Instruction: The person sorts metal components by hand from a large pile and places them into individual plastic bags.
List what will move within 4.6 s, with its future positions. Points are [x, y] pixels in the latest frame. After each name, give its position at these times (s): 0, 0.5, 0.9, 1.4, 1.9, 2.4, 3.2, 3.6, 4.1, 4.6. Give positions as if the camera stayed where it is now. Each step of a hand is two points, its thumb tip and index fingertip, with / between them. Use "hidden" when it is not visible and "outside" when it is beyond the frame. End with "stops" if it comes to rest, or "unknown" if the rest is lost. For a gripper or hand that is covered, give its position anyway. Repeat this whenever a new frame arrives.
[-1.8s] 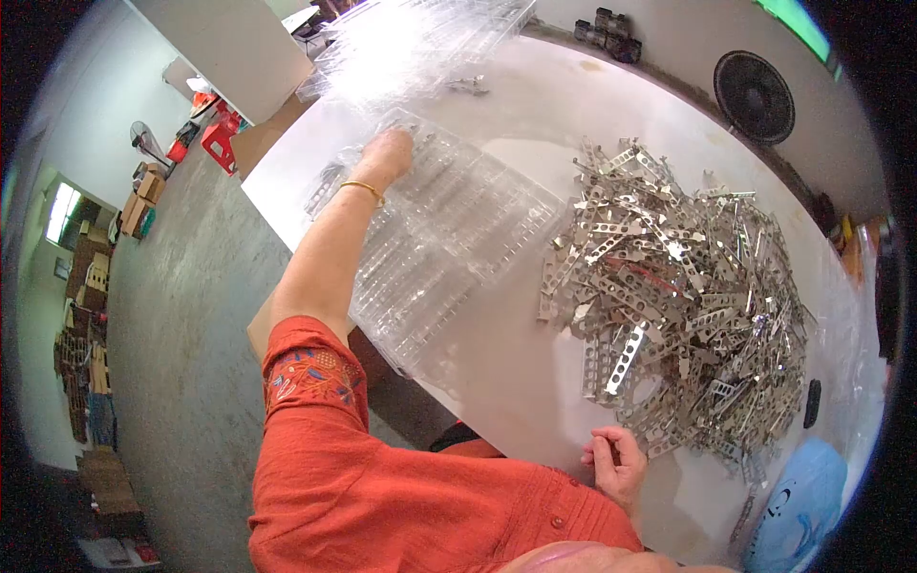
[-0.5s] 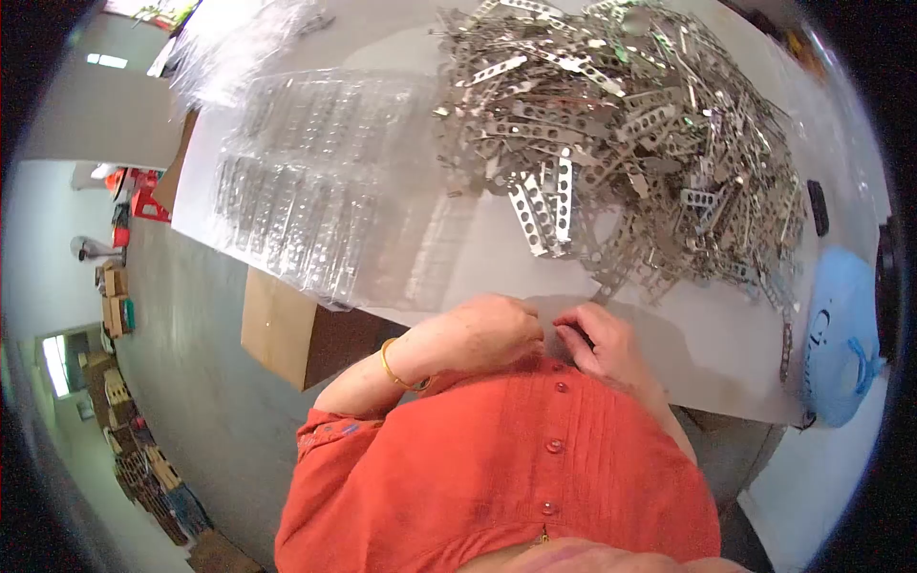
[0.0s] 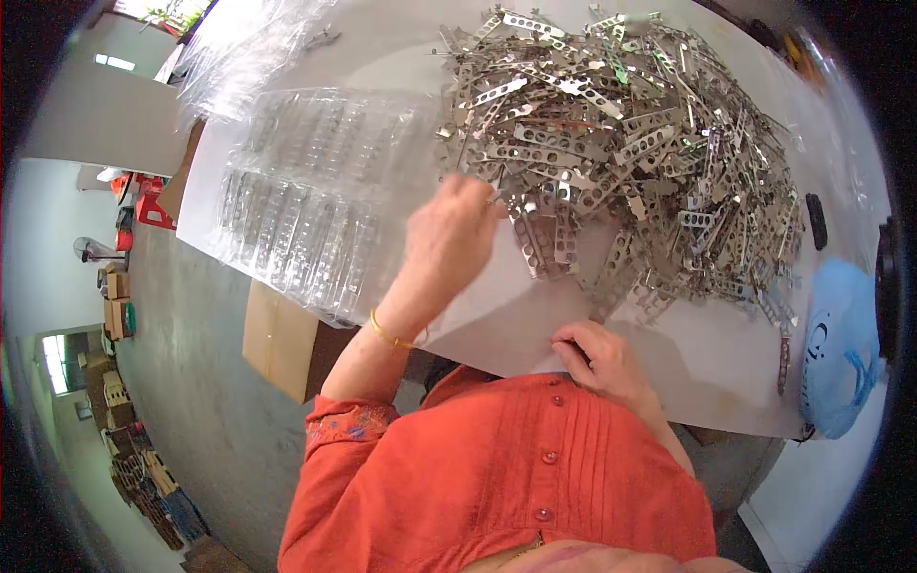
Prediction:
perforated metal bracket: hidden hidden hidden [593, 253] [619, 280] [621, 288] stops
left hand: [498, 215]/[489, 204] [466, 164]/[449, 156] [462, 170]/[456, 167] [580, 268]/[583, 268] [611, 297]/[613, 296] [611, 304]/[615, 303] [610, 308]/[611, 312] stops
right hand: [563, 350]/[563, 340] [566, 350]/[566, 342] [565, 350]/[565, 342] [640, 265]/[641, 229] [642, 267]/[630, 222] [642, 270]/[630, 228] [638, 272]/[625, 235] stops

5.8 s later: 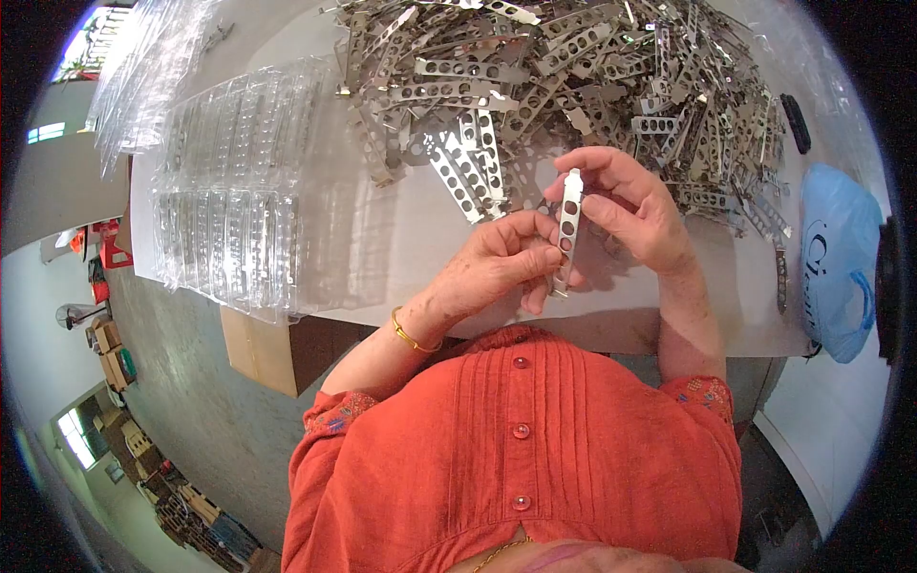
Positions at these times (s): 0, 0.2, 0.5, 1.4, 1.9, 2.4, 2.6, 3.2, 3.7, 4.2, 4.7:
perforated metal bracket: [569, 229] [568, 233] [569, 235] [570, 230] [576, 227] [571, 221] [576, 225] [629, 186] stops
left hand: [561, 251]/[568, 249] [562, 250]/[569, 249] [569, 256]/[582, 257] [564, 249]/[578, 260] [572, 258]/[563, 262] [567, 250]/[565, 255] [570, 255]/[572, 257] [451, 118]/[461, 113] [353, 48]/[353, 45] [361, 27]/[356, 27] [380, 17]/[371, 8]
right hand: [589, 200]/[566, 165] [589, 203]/[567, 168] [584, 200]/[565, 168] [586, 202]/[565, 167] [586, 208]/[562, 166] [581, 218]/[546, 166] [572, 212]/[533, 193] [636, 148]/[602, 169] [631, 159]/[605, 179] [620, 166]/[600, 180] [619, 172]/[596, 184]

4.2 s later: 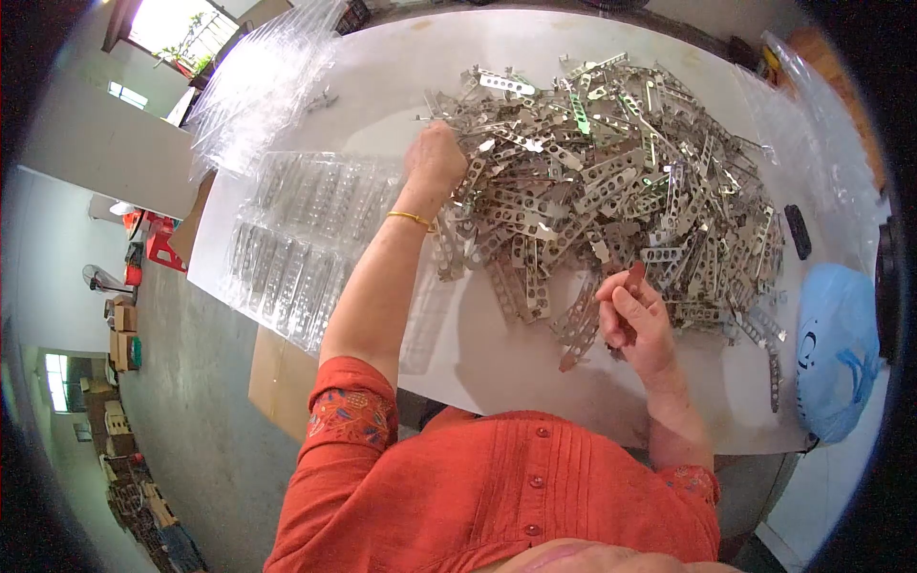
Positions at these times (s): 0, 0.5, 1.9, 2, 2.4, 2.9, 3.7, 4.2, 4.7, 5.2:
perforated metal bracket: [628, 298] [626, 301] [619, 302] [619, 302] [617, 303] [616, 303] [616, 300] [604, 305] stops
perforated metal bracket: hidden [448, 127] [587, 310] [587, 309] [586, 308] [586, 310] [596, 310] [585, 313] [587, 300] [589, 300]
left hand: [451, 145]/[446, 143] [472, 152]/[467, 142] [586, 331]/[588, 336] [585, 332]/[586, 336] [584, 331]/[586, 336] [579, 327]/[587, 338] [587, 342]/[574, 352] [583, 330]/[577, 346] [581, 350]/[586, 348] [579, 344]/[594, 344]
right hand: [622, 287]/[607, 297] [620, 291]/[603, 300] [595, 302]/[599, 299] [594, 303]/[598, 298] [593, 305]/[597, 299] [595, 302]/[596, 298] [604, 299]/[591, 294] [602, 300]/[586, 287] stops

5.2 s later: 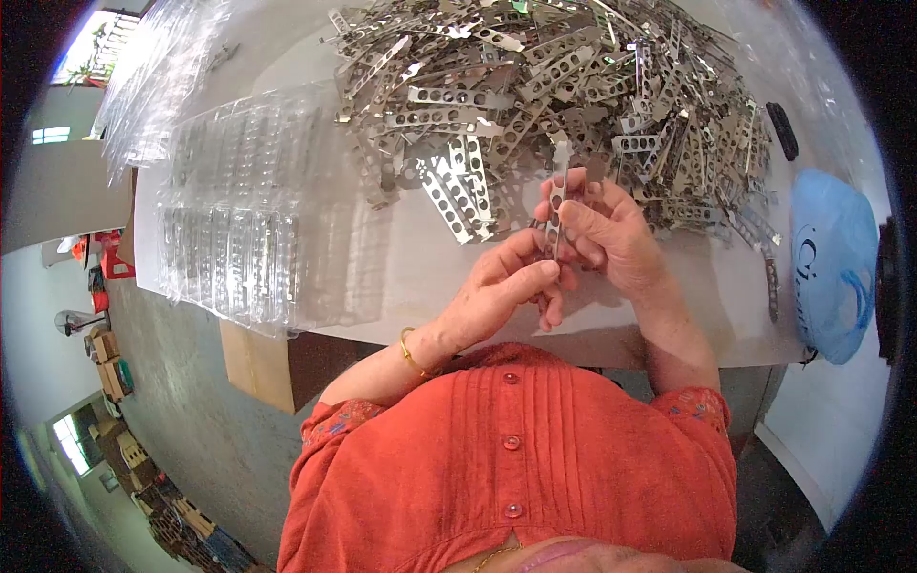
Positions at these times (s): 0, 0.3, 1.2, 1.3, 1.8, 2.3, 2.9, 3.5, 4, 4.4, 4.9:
perforated metal bracket: [576, 205] [589, 203] [600, 205] [603, 206] [579, 219] [569, 219] [567, 218] [565, 220] [566, 217] [570, 213] [572, 211]
perforated metal bracket: [556, 205] [561, 207] [531, 205] [531, 205] [541, 210] [541, 212] [541, 212] [541, 214] [536, 214] stops
left hand: [552, 262]/[570, 259] [563, 263]/[575, 265] [520, 229]/[536, 235] [518, 229]/[535, 234] [529, 232]/[541, 238] [527, 234]/[545, 236] [529, 234]/[543, 239] [528, 236]/[546, 239] [528, 233]/[539, 247] [524, 231]/[536, 242] [521, 228]/[534, 239]
right hand: [570, 202]/[552, 188] [568, 208]/[557, 194] [615, 170]/[553, 170] [621, 170]/[560, 170] [571, 209]/[552, 204] [559, 230]/[545, 210] [557, 229]/[543, 201] [553, 229]/[542, 218] [558, 219]/[544, 212] [579, 196]/[548, 193] [578, 202]/[551, 188]

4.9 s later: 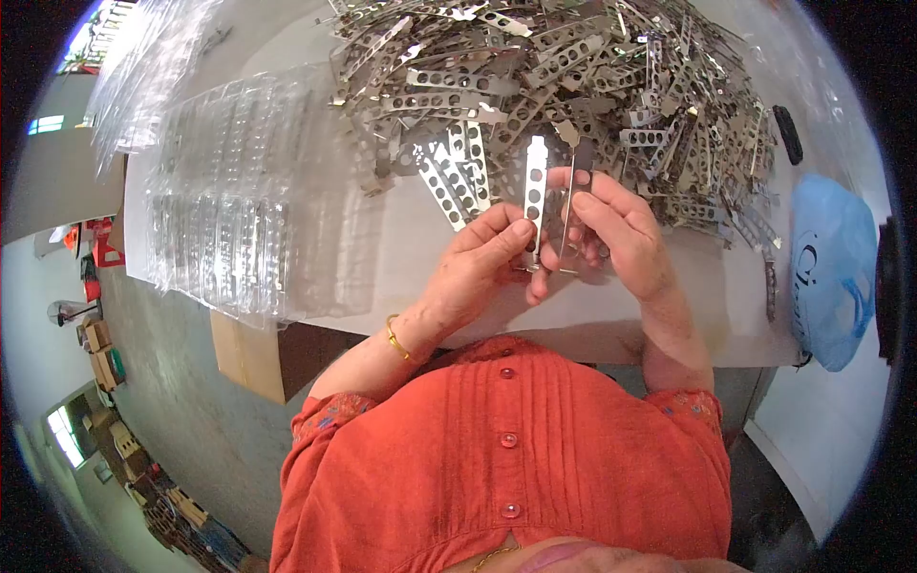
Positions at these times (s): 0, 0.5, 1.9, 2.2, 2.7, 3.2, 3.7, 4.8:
perforated metal bracket: [576, 205] [579, 208] [574, 200] [564, 207] stops
right hand: [584, 195]/[555, 180] [567, 205]/[556, 200] [572, 204]/[565, 186] [562, 214]/[563, 204] [560, 219]/[564, 214] [558, 221]/[562, 216] [558, 221]/[562, 218] [565, 212]/[567, 215]

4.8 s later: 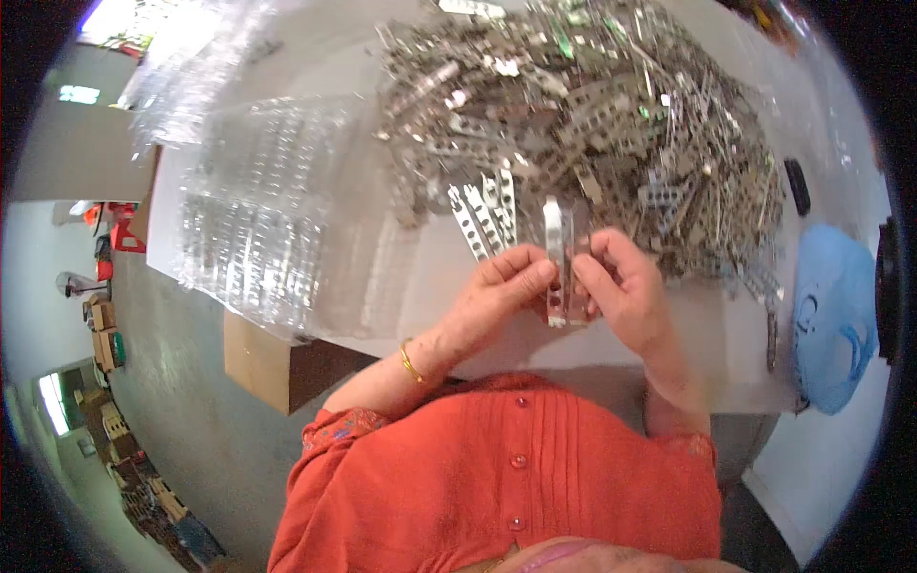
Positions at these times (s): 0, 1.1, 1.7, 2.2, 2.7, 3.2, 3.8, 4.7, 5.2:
perforated metal bracket: [580, 262] [584, 276] [601, 256] [580, 268] [580, 271] [580, 272] [581, 271] [593, 266] [585, 268]
left hand: [547, 267]/[557, 276] [562, 290]/[569, 289] [555, 276]/[549, 234] [545, 265]/[556, 263] [554, 272]/[561, 277] [555, 274]/[562, 280] [556, 273]/[563, 282] [557, 273]/[553, 280] [559, 285]/[542, 264]
right hand: [584, 262]/[586, 264] [578, 270]/[583, 273] [607, 246]/[607, 254] [585, 259]/[587, 263] [584, 261]/[586, 265] [583, 261]/[588, 266] [582, 261]/[587, 266] [600, 246]/[597, 252] [598, 246]/[588, 251]

